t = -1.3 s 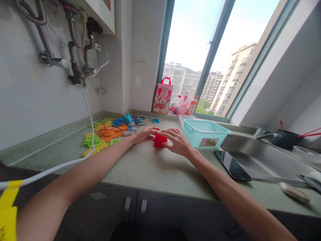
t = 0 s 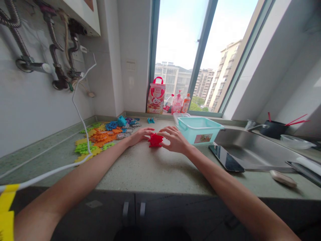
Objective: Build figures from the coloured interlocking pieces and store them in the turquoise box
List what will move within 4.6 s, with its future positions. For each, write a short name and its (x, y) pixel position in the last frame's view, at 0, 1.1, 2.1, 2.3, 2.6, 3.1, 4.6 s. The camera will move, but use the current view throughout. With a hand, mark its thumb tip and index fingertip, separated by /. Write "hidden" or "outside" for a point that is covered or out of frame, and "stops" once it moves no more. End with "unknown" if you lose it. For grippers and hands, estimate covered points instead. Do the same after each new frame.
flat red interlocking piece: hidden (165, 130) (177, 144) (174, 144) (173, 141) (170, 130) hidden
flat red interlocking piece: hidden hidden hidden hidden hidden (176, 145) (170, 129)
left hand: (152, 132)/(156, 130) (155, 143)/(158, 134) (157, 142)/(157, 138) (156, 142)/(156, 138) (156, 141)/(156, 138) (157, 142)/(158, 138) (158, 143)/(159, 139)
right hand: (160, 143)/(156, 135) (164, 134)/(163, 128) (174, 135)/(171, 133) (175, 143)/(174, 144) (171, 143)/(170, 140) (164, 133)/(164, 130) (168, 130)/(166, 125)

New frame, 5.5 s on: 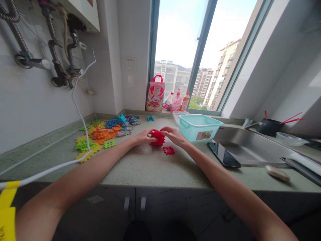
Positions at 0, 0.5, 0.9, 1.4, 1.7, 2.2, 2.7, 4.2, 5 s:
flat red interlocking piece: (169, 151) (169, 151) (165, 154) (167, 124) (160, 132) hidden hidden (148, 135) (156, 128)
left hand: (157, 141)/(160, 134) (157, 140)/(160, 133) (157, 139)/(158, 133) (157, 141)/(160, 135) (157, 141)/(160, 136) (156, 142)/(159, 132) (157, 142)/(158, 132) (148, 136)/(147, 131) (155, 130)/(156, 128)
right hand: (161, 131)/(160, 133) (167, 134)/(169, 135) (171, 159)/(167, 154) (169, 128)/(166, 123) (161, 134)/(158, 132) (158, 149)/(155, 132) (158, 146)/(155, 132) (159, 145)/(156, 130) (159, 145)/(158, 125)

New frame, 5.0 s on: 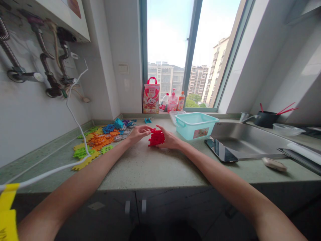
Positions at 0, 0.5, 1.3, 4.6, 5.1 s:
stack of red interlocking pieces: (157, 138) (156, 138) (174, 109) hidden hidden
left hand: (151, 133)/(152, 131) (148, 126)/(150, 126) (143, 125)/(148, 131) (145, 127)/(149, 133) (145, 127)/(149, 133)
right hand: (157, 147)/(155, 127) (157, 147)/(153, 131) (170, 117)/(176, 101) unknown

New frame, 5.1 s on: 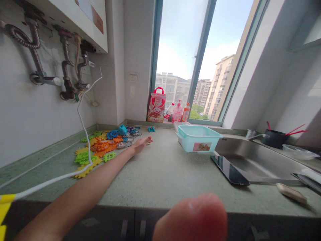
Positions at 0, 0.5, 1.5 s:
left hand: (150, 137)/(153, 142) (152, 139)/(153, 144) (142, 147)/(140, 148)

